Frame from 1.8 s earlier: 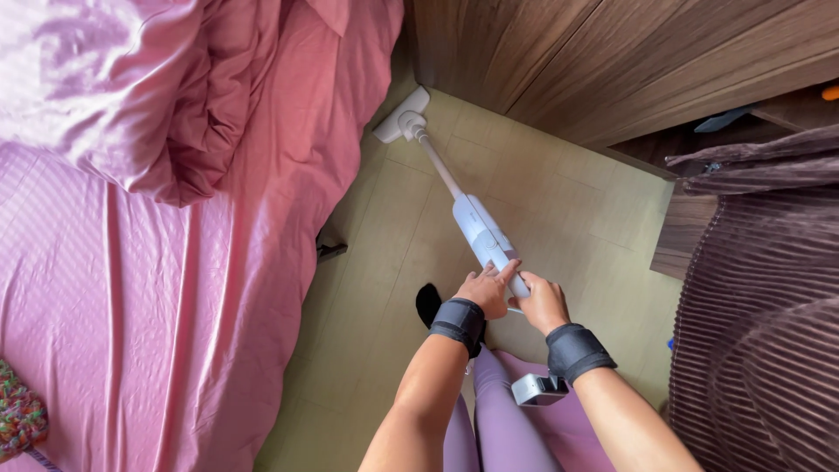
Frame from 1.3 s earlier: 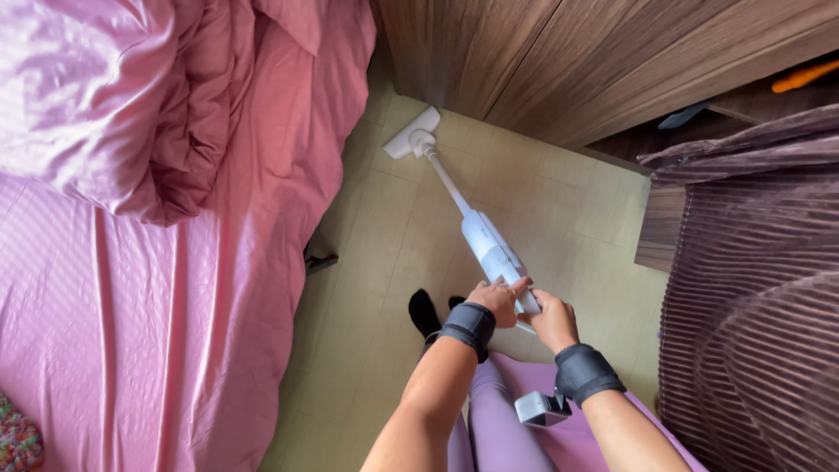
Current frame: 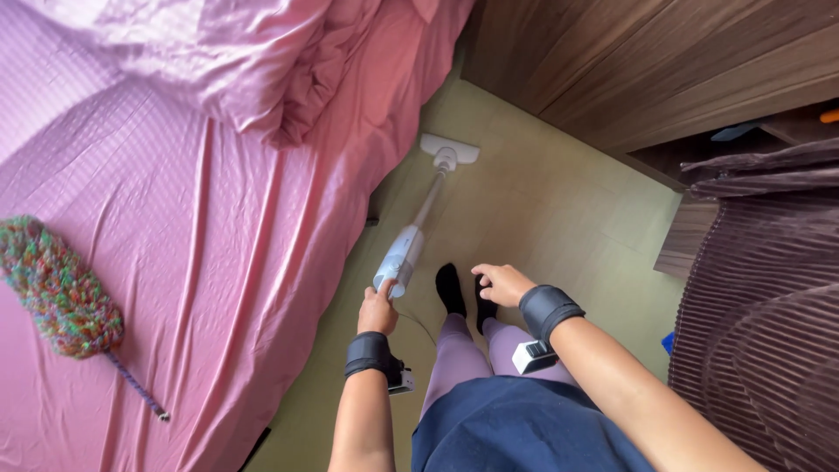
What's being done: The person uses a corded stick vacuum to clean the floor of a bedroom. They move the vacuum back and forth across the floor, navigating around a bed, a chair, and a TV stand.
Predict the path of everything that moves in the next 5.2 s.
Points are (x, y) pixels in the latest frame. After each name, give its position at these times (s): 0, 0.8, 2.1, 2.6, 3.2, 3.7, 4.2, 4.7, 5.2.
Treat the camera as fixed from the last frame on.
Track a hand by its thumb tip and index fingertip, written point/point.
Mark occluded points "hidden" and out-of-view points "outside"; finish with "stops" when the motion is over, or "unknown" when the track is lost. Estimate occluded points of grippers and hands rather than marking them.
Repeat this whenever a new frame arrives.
white corded stick vacuum: (406, 245) (402, 276) (554, 229) (613, 242) (548, 236) (494, 247) (477, 289) (430, 356) (392, 354)
left hand: (389, 301)/(394, 285) (388, 340)/(388, 309) (527, 280)/(531, 251) (589, 278)/(597, 261) (513, 269)/(525, 253) (480, 299)/(479, 281) (474, 338)/(462, 314) (410, 417)/(411, 390) (343, 417)/(347, 396)
right hand: (484, 293)/(475, 271) (471, 280)/(464, 262) (622, 279)/(614, 264) (649, 290)/(640, 277) (642, 275)/(633, 263) (606, 264)/(595, 251) (573, 287)/(561, 275) (469, 382)/(460, 369) (484, 354)/(478, 341)

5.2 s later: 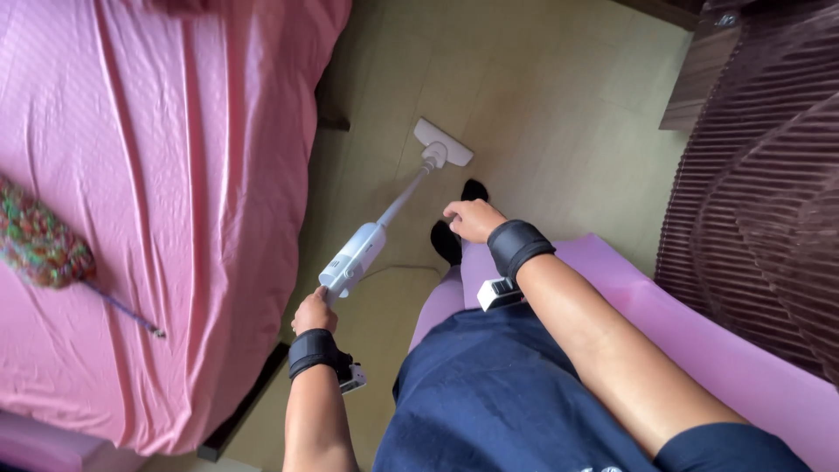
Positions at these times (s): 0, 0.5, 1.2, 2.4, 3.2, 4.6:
white corded stick vacuum: (364, 243) (459, 136) (407, 194) (328, 283) (328, 300) (335, 333)
left hand: (322, 307)/(324, 288) (431, 200)/(425, 175) (355, 243)/(364, 220) (318, 347)/(305, 340) (321, 354)/(311, 348) (327, 387)/(316, 378)
right hand: (453, 224)/(448, 213) (491, 206)/(489, 197) (473, 238)/(473, 227) (453, 242)/(450, 233) (418, 306)/(418, 293) (416, 316)/(416, 302)

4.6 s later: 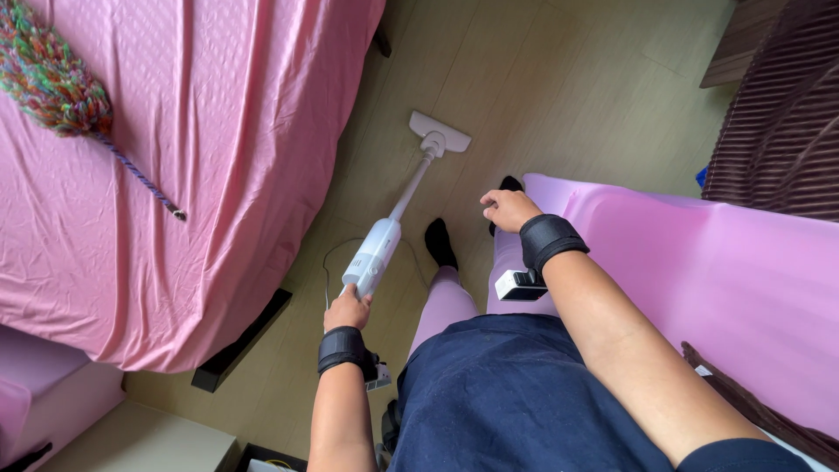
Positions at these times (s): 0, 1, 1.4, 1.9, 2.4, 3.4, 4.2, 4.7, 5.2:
white corded stick vacuum: (381, 239) (380, 225) (380, 231) (399, 203) (365, 251) (357, 292) (349, 344) (369, 449) (364, 423)
left hand: (369, 296)/(354, 289) (365, 279)/(352, 274) (367, 286)/(354, 275) (388, 263)/(378, 239) (351, 310)/(337, 287) (369, 343)/(358, 325) (374, 377)/(363, 364) outside outside/(364, 467)
right hand: (486, 211)/(484, 200) (479, 220)/(479, 208) (469, 222)/(467, 211) (465, 238)/(463, 227) (458, 235)/(456, 222) (443, 222)/(436, 212) (422, 286)/(416, 273) (398, 359)/(393, 346) (424, 347)/(420, 333)

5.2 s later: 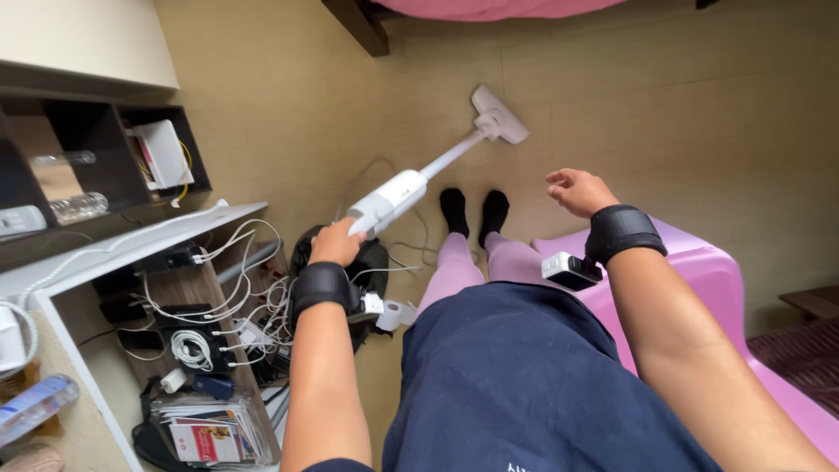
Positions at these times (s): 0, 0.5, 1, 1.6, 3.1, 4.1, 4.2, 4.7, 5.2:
white corded stick vacuum: (402, 189) (352, 262) (331, 266) (303, 269) (277, 312) (297, 325) (297, 325) (264, 237) (221, 180)
left hand: (363, 233)/(354, 219) (314, 308)/(306, 298) (302, 308)/(294, 303) (280, 319)/(272, 308) (270, 352)/(275, 358) (299, 368)/(294, 362) (298, 367)/(291, 361) (285, 277)/(277, 258) (238, 219)/(227, 202)
right hand: (550, 190)/(549, 181) (531, 204)/(532, 194) (475, 232)/(475, 221) (461, 230)/(463, 217) (430, 221)/(428, 209) (413, 200)/(411, 189) (402, 198)/(400, 186) (402, 163)/(398, 153) (363, 57)/(361, 48)

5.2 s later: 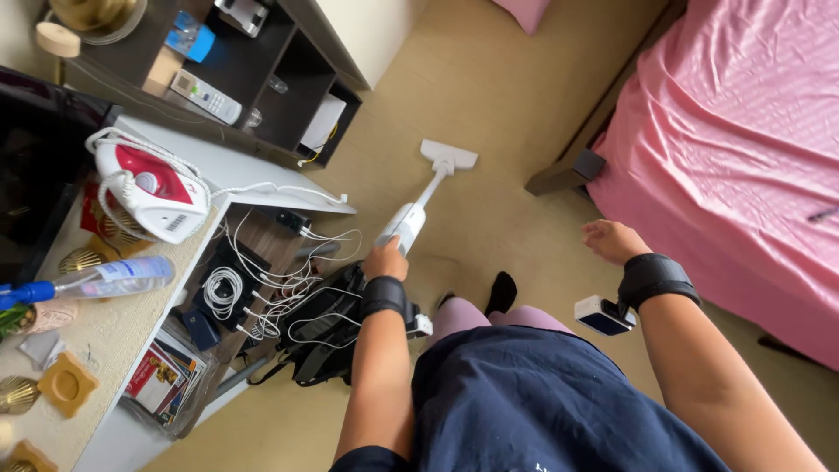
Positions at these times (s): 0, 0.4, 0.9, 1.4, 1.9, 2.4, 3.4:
white corded stick vacuum: (409, 219) (356, 214) (352, 135) (336, 144) (339, 134) (328, 120) (344, 109)
left hand: (397, 255)/(396, 235) (341, 254)/(337, 236) (348, 173)/(340, 153) (329, 181)/(324, 165) (336, 172)/(332, 155) (322, 154)/(321, 140) (362, 148)/(352, 131)
right hand: (587, 241)/(584, 230) (524, 188)/(522, 179) (505, 162)/(506, 157) (496, 108)/(495, 104) (517, 87)/(515, 85) (497, 104)/(497, 103) (382, 144)/(390, 142)

